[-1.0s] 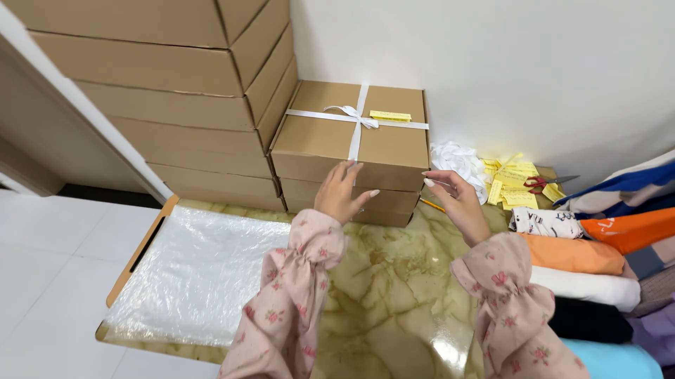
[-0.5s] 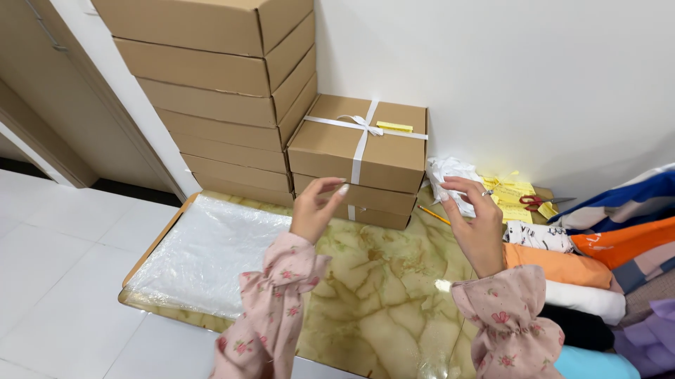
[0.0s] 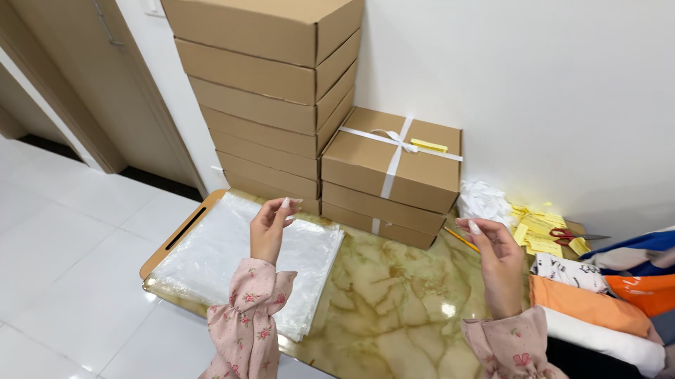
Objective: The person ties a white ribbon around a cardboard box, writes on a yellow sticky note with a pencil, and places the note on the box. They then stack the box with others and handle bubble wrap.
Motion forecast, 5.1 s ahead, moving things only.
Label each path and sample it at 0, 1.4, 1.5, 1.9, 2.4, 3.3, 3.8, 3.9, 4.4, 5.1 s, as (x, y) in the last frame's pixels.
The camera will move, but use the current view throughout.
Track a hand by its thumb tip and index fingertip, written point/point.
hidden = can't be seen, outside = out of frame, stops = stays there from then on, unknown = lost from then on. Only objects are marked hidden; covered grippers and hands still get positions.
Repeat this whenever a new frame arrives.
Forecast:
clear plastic zip bag: (243, 260) (243, 260) (243, 260) (252, 256) (304, 270) (375, 287) (373, 285) (370, 284) (368, 289) (359, 295)
left hand: (286, 204)/(291, 204) (333, 289)/(320, 280) (334, 290)/(323, 277) (329, 283)/(323, 275) (367, 284)/(366, 288) (440, 349)/(426, 337) (413, 320)/(415, 319) (407, 314)/(405, 318) (414, 328)/(406, 334) (384, 342)/(389, 344)
right hand: (473, 227)/(469, 223) (373, 291)/(377, 287) (369, 291)/(373, 288) (374, 304)/(378, 301) (385, 300)/(388, 288) (428, 299)/(431, 291) (426, 303)/(428, 296) (418, 308)/(418, 308) (415, 329)/(419, 337) (434, 313)/(434, 321)

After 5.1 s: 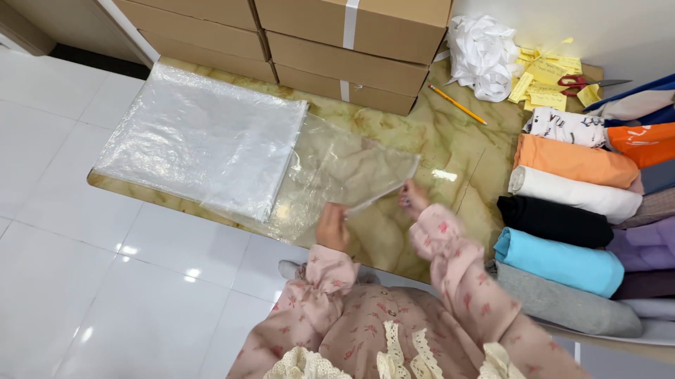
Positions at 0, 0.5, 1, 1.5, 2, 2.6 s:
clear plastic zip bag: (310, 174) (301, 176) (302, 174) (293, 182) (294, 178) (295, 175)
left hand: (341, 215)/(345, 216) (292, 213)/(301, 221) (322, 212)/(329, 220) (354, 182)/(354, 189) (366, 183)/(361, 186) (352, 177)/(351, 181)
right hand: (403, 183)/(402, 190) (413, 150)/(409, 157) (372, 182)/(372, 183) (363, 190)/(368, 198) (361, 200)/(370, 203) (370, 198)/(374, 204)

